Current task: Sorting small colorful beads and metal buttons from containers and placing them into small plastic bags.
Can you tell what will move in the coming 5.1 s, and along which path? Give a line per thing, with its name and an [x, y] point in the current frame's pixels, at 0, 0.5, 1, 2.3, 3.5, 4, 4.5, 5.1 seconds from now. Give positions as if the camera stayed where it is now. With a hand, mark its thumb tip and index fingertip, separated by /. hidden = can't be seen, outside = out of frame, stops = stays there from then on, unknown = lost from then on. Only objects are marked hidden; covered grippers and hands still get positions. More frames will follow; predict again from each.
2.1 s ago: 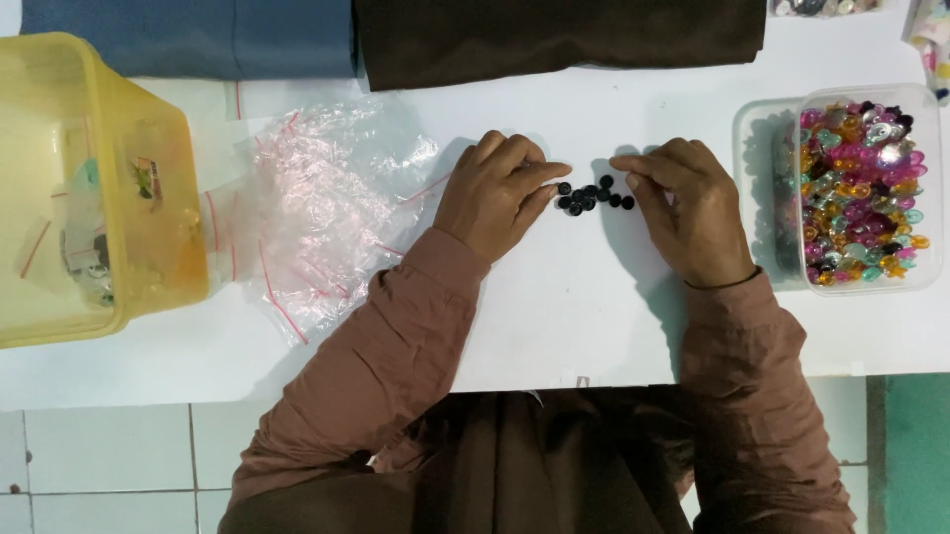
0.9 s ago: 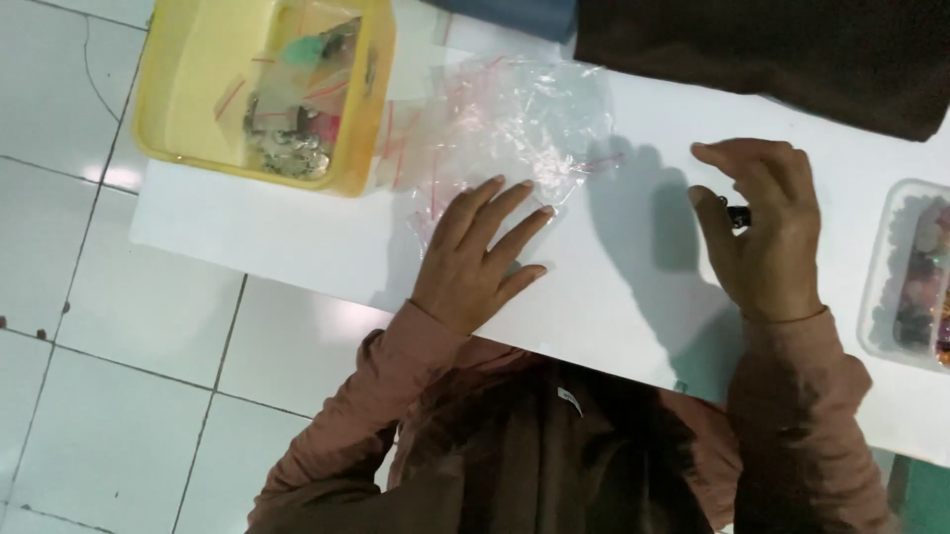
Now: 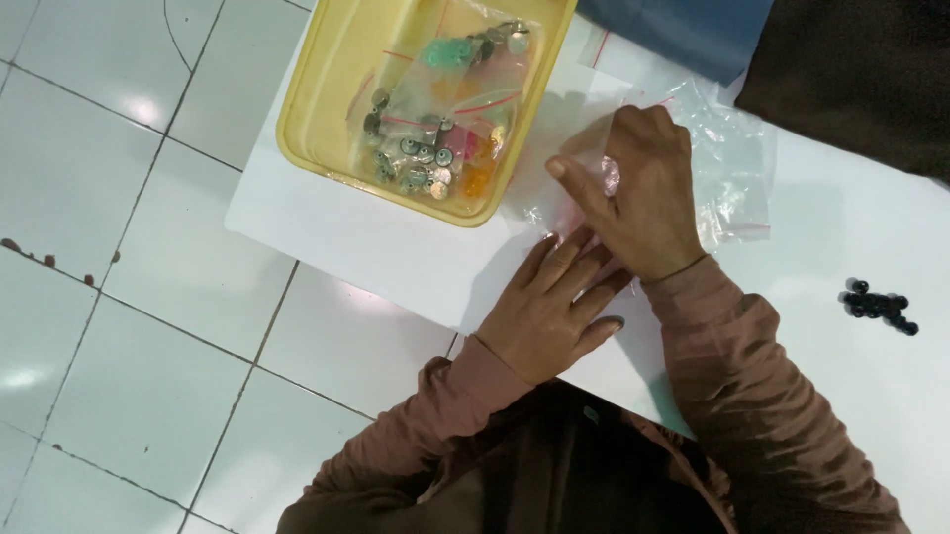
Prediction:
small clear zip bag with red strip: [594, 156] [842, 180] [909, 288] outside [918, 267] [891, 262] [904, 262] [918, 257]
left hand: [624, 317]/[618, 280] [643, 320]/[646, 274] [932, 269]/[922, 262] outside [925, 313]/outside [875, 302]/[941, 249] [916, 304]/outside [899, 276]/outside
right hand: [553, 160]/[581, 164] [819, 190]/[843, 191] [936, 335]/[909, 332] outside outside/[949, 282] [939, 281]/[917, 270] [923, 279]/[923, 281] [922, 275]/[926, 278]

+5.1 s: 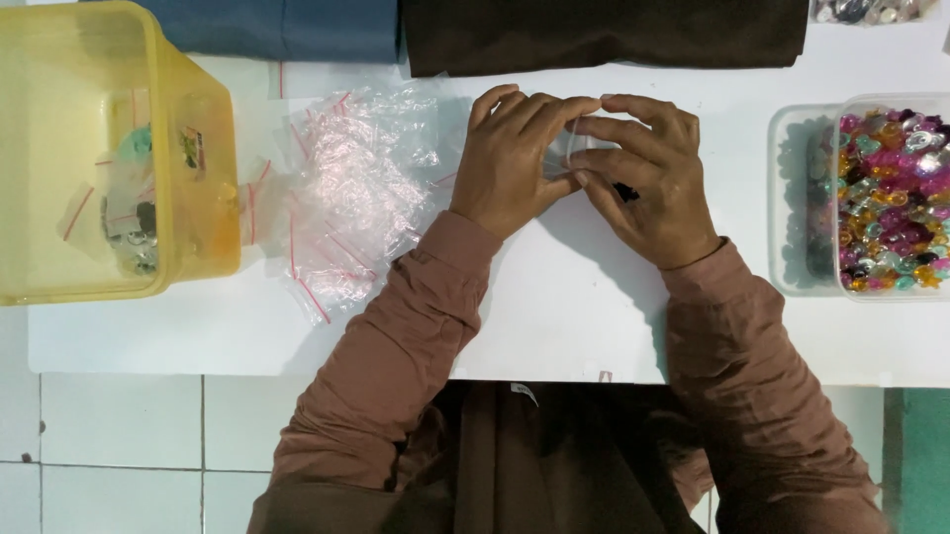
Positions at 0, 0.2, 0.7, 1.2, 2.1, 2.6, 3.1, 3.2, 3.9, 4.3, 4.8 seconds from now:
small clear zip bag with red strip: [573, 147] [570, 145] [567, 147] [588, 151] [593, 157] [592, 153] [582, 143] [584, 142] [591, 145] [586, 143] [569, 188]
bunch of small black buttons: [625, 191] [625, 191] [625, 191] [625, 191] [625, 191] [625, 191] [625, 191] [625, 191] [625, 191] [625, 191] [555, 232]
left hand: [595, 165]/[594, 105] [594, 172]/[590, 107] [600, 159]/[590, 116] [624, 174]/[617, 121] [627, 184]/[624, 126] [630, 178]/[619, 136] [620, 167]/[612, 107] [622, 170]/[613, 109] [624, 175]/[619, 115] [625, 169]/[616, 107] [610, 212]/[597, 153]
right hand: [576, 162]/[573, 164] [583, 156]/[581, 160] [575, 172]/[575, 139] [610, 221]/[590, 184] [672, 142]/[668, 136] [654, 134]/[633, 115] [605, 198]/[590, 177] [612, 191]/[597, 180] [658, 138]/[658, 123] [672, 152]/[655, 134] [626, 225]/[600, 210]

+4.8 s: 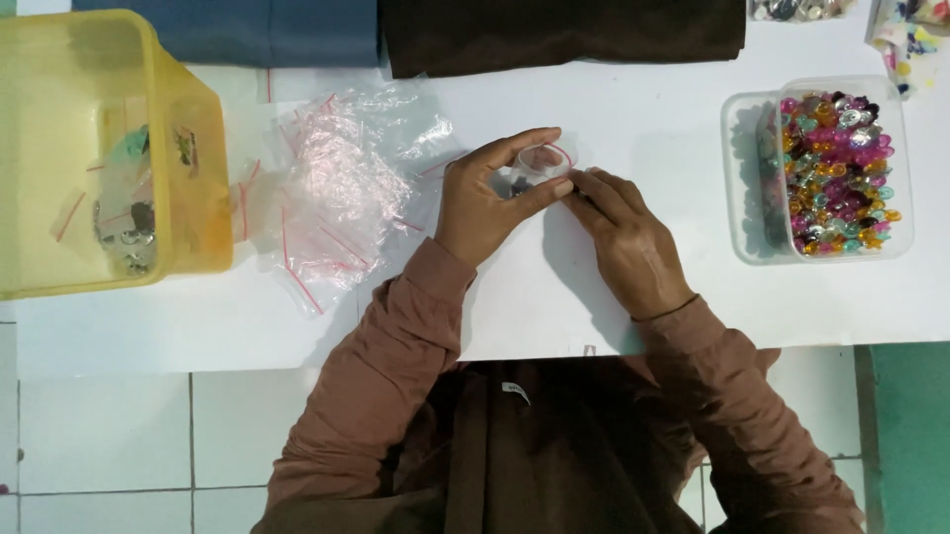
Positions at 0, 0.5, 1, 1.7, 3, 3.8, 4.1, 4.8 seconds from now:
small clear zip bag with red strip: [536, 166] [560, 181] [550, 175] [557, 153] [502, 108] [552, 153] [563, 147] [596, 128]
bunch of small black buttons: [520, 185] [552, 182] [533, 184] [547, 170] [510, 141] [541, 181] [572, 168] [578, 157]
left hand: [575, 186]/[559, 133] [590, 205]/[584, 151] [584, 195]/[569, 142] [592, 177]/[581, 122] [520, 100]/[514, 62] [564, 140]/[579, 103] [568, 139]/[588, 97] [595, 177]/[587, 140]
right hand: [592, 204]/[568, 192] [619, 209]/[607, 201] [601, 162]/[582, 159] [640, 151]/[635, 143] [515, 199]/[502, 201] [589, 145]/[582, 117] [586, 148]/[593, 140] [600, 141]/[609, 136]

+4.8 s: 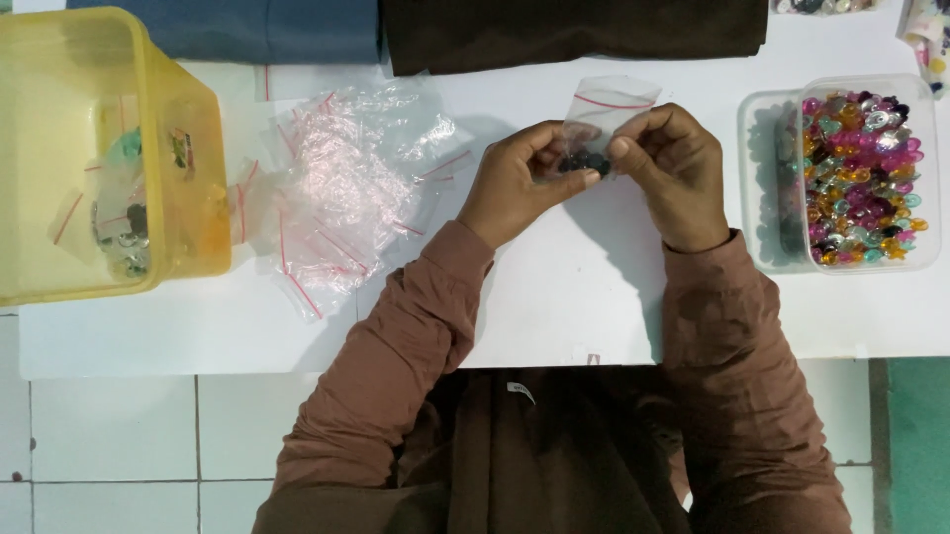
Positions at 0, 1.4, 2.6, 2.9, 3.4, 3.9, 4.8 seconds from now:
small clear zip bag with red strip: [606, 126] [587, 163] [588, 164] [586, 165] [615, 137] [595, 157] [588, 165]
bunch of small black buttons: [585, 162] [575, 187] [581, 191] [581, 191] [604, 158] [583, 182] [579, 188]
left hand: [604, 179]/[596, 140] [584, 148]/[581, 136] [591, 157]/[588, 148] [588, 156]/[585, 149] [574, 141]/[569, 138] [588, 141]/[603, 133] [579, 131]/[585, 135]
right hand: [610, 140]/[619, 134] [602, 144]/[600, 144] [595, 149]/[603, 145] [598, 149]/[603, 148] [639, 119]/[648, 133] [646, 118]/[651, 105] [621, 137]/[623, 146]

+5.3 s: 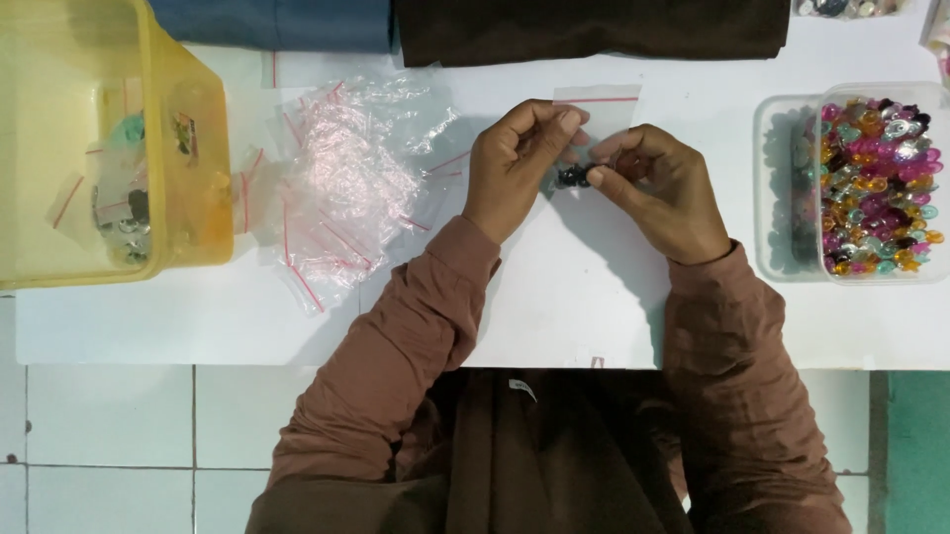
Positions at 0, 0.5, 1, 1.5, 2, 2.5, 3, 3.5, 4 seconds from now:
small clear zip bag with red strip: [592, 136] [601, 132] [595, 127] [613, 135] [608, 152] [595, 178] [4, 172] hidden hidden
bunch of small black buttons: [576, 175] [626, 162] [612, 149] [598, 169] [590, 180] [359, 170] outside hidden hidden
clear tub of colorful beads: [882, 182] [882, 182] [882, 182] [882, 182] [882, 182] [882, 182] [882, 182] [882, 182] [860, 183]
left hand: [575, 115]/[587, 117] [580, 130]/[581, 126] [611, 176]/[585, 106] [605, 143]/[606, 123] [593, 141]/[598, 130] [561, 177]/[578, 160] outside [59, 252]/[46, 168] [695, 324]/[724, 238]
right hand: [585, 173]/[595, 154] [640, 133]/[645, 118] [625, 150]/[644, 123] [607, 163]/[620, 137] [599, 162]/[615, 151] [576, 194]/[583, 180] [79, 139]/[26, 141] [317, 206]/[250, 166] [922, 175]/[914, 130]

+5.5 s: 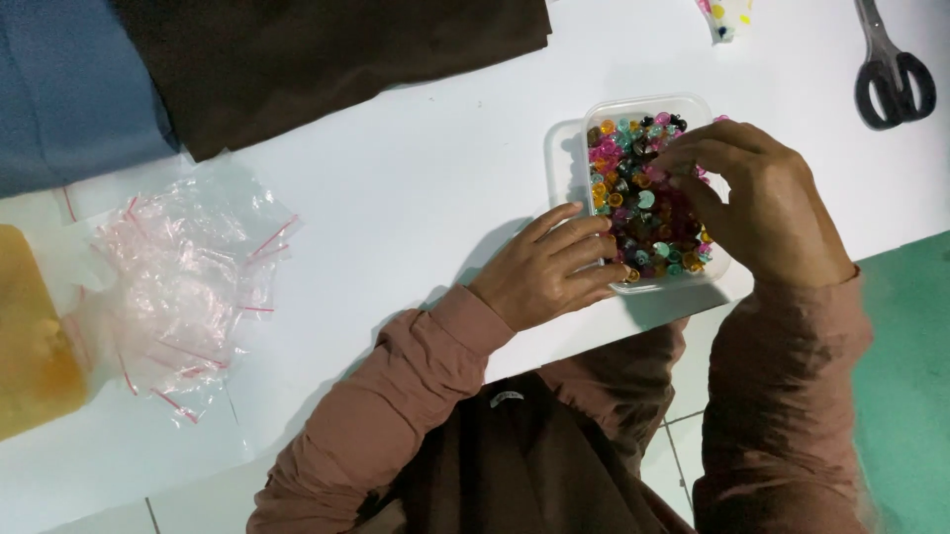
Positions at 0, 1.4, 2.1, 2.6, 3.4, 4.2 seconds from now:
left hand: [617, 276]/[624, 270] [632, 192]/[652, 176] [630, 168]/[648, 156] [625, 162]/[639, 140] [615, 173]/[619, 149] [606, 185]/[613, 162]
right hand: [678, 174]/[656, 161] [650, 211]/[654, 199] [658, 193]/[646, 177] [622, 196]/[621, 175] [633, 200]/[625, 184] [620, 207]/[616, 204]

